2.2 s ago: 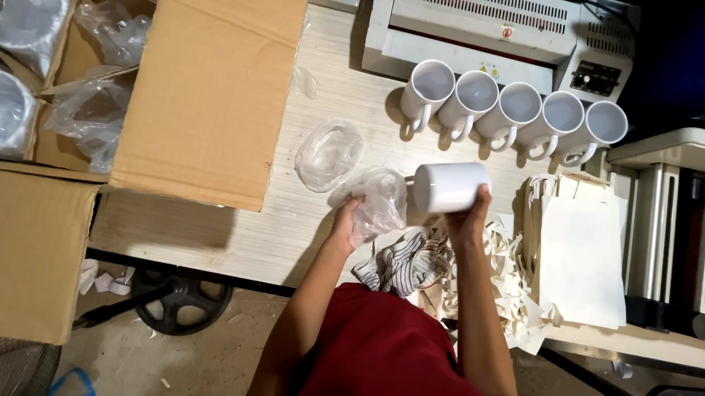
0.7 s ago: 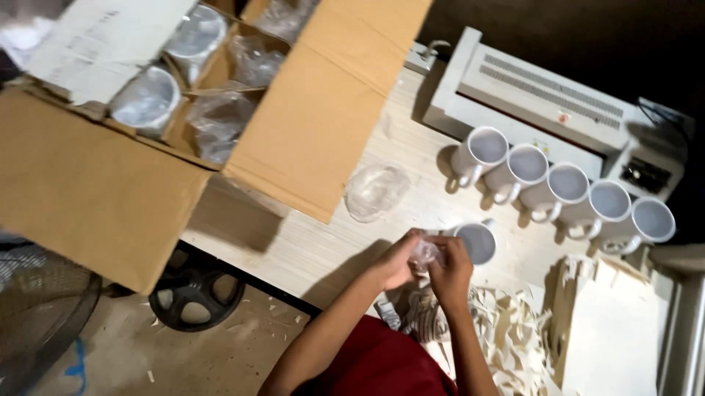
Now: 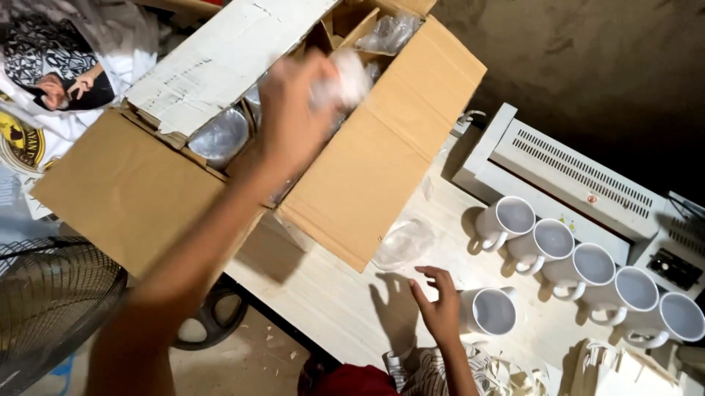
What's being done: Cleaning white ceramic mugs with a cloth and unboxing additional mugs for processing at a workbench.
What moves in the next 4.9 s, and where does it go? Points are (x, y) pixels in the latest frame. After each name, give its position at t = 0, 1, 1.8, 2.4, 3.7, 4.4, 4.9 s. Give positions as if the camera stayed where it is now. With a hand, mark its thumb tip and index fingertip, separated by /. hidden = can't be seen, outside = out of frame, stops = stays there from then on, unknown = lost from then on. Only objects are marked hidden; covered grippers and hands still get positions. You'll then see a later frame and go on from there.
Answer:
clear plastic bag: (344, 79) (293, 100) stops
clear plastic bag: (403, 242) (403, 222) (429, 69) (362, 19) (331, 23) stops
white-faced cardboard box flap: (229, 61) (229, 61) (229, 61) (229, 61) hidden outside (355, 30)
left hand: (337, 103)/(328, 79) (350, 54)/(321, 60) (408, 59)/(423, 44) (375, 34)/(348, 10) unknown
right hand: (411, 282)/(417, 269) (392, 255)/(397, 230) (445, 210)/(486, 179) (445, 265)/(451, 254) (468, 284)/(467, 279) (479, 294)/(479, 287) (511, 323)/(515, 319)

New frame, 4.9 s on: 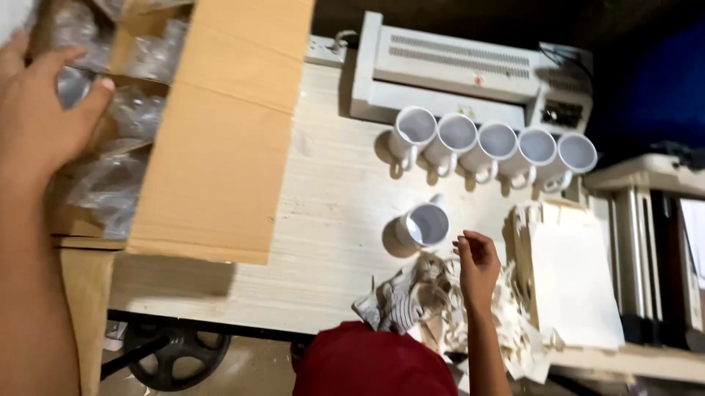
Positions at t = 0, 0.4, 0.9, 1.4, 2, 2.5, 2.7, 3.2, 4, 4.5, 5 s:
white ceramic mug: (422, 227) (422, 227) (422, 227) (422, 227) (441, 234) (425, 235) (416, 234) (387, 238) stops
striped cloth: (405, 295) (405, 295) (428, 298) (424, 279) (471, 259) (468, 254) (468, 253) (440, 260) (424, 255) (416, 248) (421, 236)
left hand: (100, 91)/(70, 54) (373, 317)/(376, 269) (422, 305)/(411, 296) (469, 336)/(461, 330) (439, 265)/(430, 208) (439, 242)/(421, 210) (415, 228)/(409, 218) (369, 222)/(383, 226) (367, 219)/(382, 225) (377, 217)/(386, 231) (378, 224)/(385, 238)
right hand: (463, 240)/(465, 234) (467, 259)/(468, 254) (456, 286)/(454, 279) (438, 296)/(432, 286) (442, 284)/(456, 275) (462, 275)/(462, 256) (464, 276)/(460, 258) (433, 289)/(428, 286) (398, 290)/(397, 280) (392, 282)/(394, 269) (394, 251)/(396, 244)

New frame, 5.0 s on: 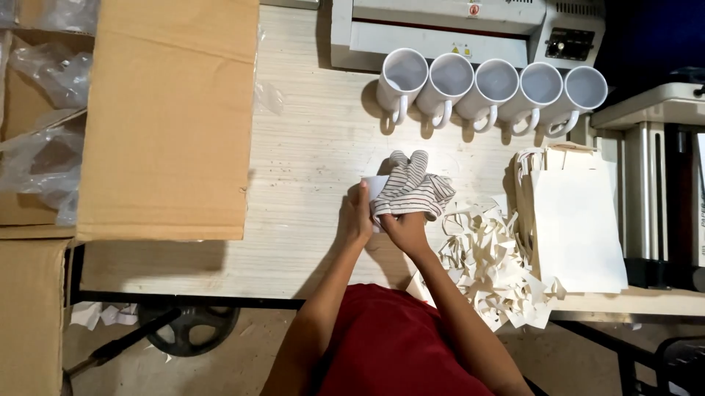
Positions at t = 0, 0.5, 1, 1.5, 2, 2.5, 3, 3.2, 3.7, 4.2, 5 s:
white ceramic mug: (377, 198) (384, 202) (374, 202) (371, 203) (377, 205) (378, 192) (421, 196) (424, 196) (395, 203) (402, 203) (410, 195)
striped cloth: (412, 189) (425, 183) (419, 210) (415, 205) (423, 196) (416, 192) (416, 238) (410, 242) (444, 186) (445, 186) (448, 208)
left hand: (364, 183)/(373, 196) (358, 186)/(373, 193) (345, 185)/(352, 187) (343, 190)/(354, 187) (350, 188)/(361, 191) (357, 189)/(367, 187) (399, 182)/(395, 168) (400, 180)/(376, 162) (356, 179)/(361, 171) (358, 179)/(364, 162) (361, 184)/(362, 171)
right hand: (383, 209)/(385, 201) (413, 197)/(405, 193) (398, 236)/(400, 229) (386, 232)/(394, 223) (408, 205)/(403, 207) (381, 207)/(388, 200) (433, 187)/(414, 180) (432, 188)/(414, 180) (433, 205)/(416, 206) (430, 200)/(434, 180) (429, 206)/(422, 196)

